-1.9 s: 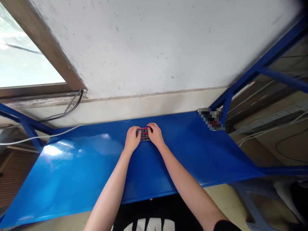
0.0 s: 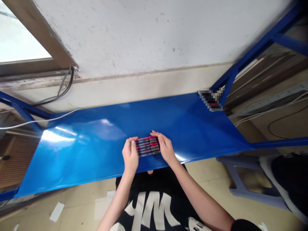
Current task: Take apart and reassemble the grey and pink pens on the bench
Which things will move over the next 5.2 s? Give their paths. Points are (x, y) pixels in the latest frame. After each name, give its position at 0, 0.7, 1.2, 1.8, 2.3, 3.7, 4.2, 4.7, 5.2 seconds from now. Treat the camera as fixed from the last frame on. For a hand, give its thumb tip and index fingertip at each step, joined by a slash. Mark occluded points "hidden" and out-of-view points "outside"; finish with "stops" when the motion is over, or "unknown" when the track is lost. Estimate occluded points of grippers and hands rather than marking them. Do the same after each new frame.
pink pen: (146, 139) (144, 138) (144, 117) (141, 114) (139, 117) (140, 117) (140, 118) (143, 112) (145, 112)
dark pen grip section with pink end: hidden hidden hidden (136, 117) (134, 120) (135, 120) (134, 121) (130, 118) (130, 120)
left hand: (133, 140)/(138, 140) (132, 140)/(134, 138) (143, 121)/(144, 119) (138, 115)/(140, 116) (140, 118)/(141, 119) (139, 119)/(141, 118) (138, 119)/(141, 119) (134, 118)/(136, 118) (134, 117)/(135, 119)
right hand: (159, 134)/(150, 135) (151, 135)/(149, 137) (146, 114)/(147, 118) (143, 111)/(141, 112) (141, 114)/(140, 114) (142, 116)/(142, 117) (142, 116)/(142, 116) (148, 109)/(148, 111) (150, 106)/(150, 109)

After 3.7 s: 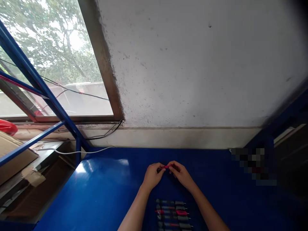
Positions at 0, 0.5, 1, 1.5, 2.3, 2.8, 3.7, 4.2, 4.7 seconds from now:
pink pen: (166, 167) (166, 167) (170, 162) (171, 162) (174, 162) (174, 162) (174, 162) (175, 162) (172, 164)
right hand: (168, 166)/(167, 166) (168, 166)/(168, 166) (175, 159)/(174, 161) (177, 157)/(176, 160) (177, 158)/(176, 160) (174, 160)/(174, 160) (172, 162)/(172, 159) (173, 161)/(172, 161) (171, 162)/(168, 163)

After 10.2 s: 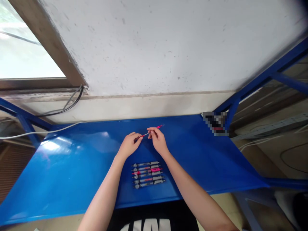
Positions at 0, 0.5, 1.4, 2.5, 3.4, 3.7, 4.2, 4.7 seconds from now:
pink pen: (155, 129) (153, 130) (152, 131) (149, 132) (149, 132) (149, 132) (147, 134) (145, 135)
dark pen grip section with pink end: (137, 139) (137, 139) (137, 140) (135, 138) (132, 136) (131, 136) (129, 136) (129, 135)
left hand: (142, 137)/(144, 139) (142, 138)/(144, 139) (142, 138)/(145, 139) (141, 136)/(141, 139) (138, 133)/(138, 136) (136, 132)/(135, 138) (135, 131)/(134, 137) (134, 131)/(134, 133)
right hand: (152, 131)/(147, 131) (150, 132)/(146, 131) (148, 133)/(144, 132) (151, 129)/(148, 129) (149, 131)/(147, 129) (147, 132)/(147, 131) (145, 135)/(144, 132) (144, 135)/(144, 136)

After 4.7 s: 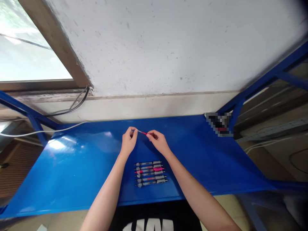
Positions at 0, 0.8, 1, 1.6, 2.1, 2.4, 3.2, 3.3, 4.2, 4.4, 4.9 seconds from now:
pink pen: (147, 135) (149, 132) (150, 131) (149, 131) (151, 130) stops
right hand: (147, 135)/(147, 136) (149, 133)/(149, 132) (151, 132)/(151, 130) (153, 129)/(153, 136) (155, 129)/(154, 129) stops

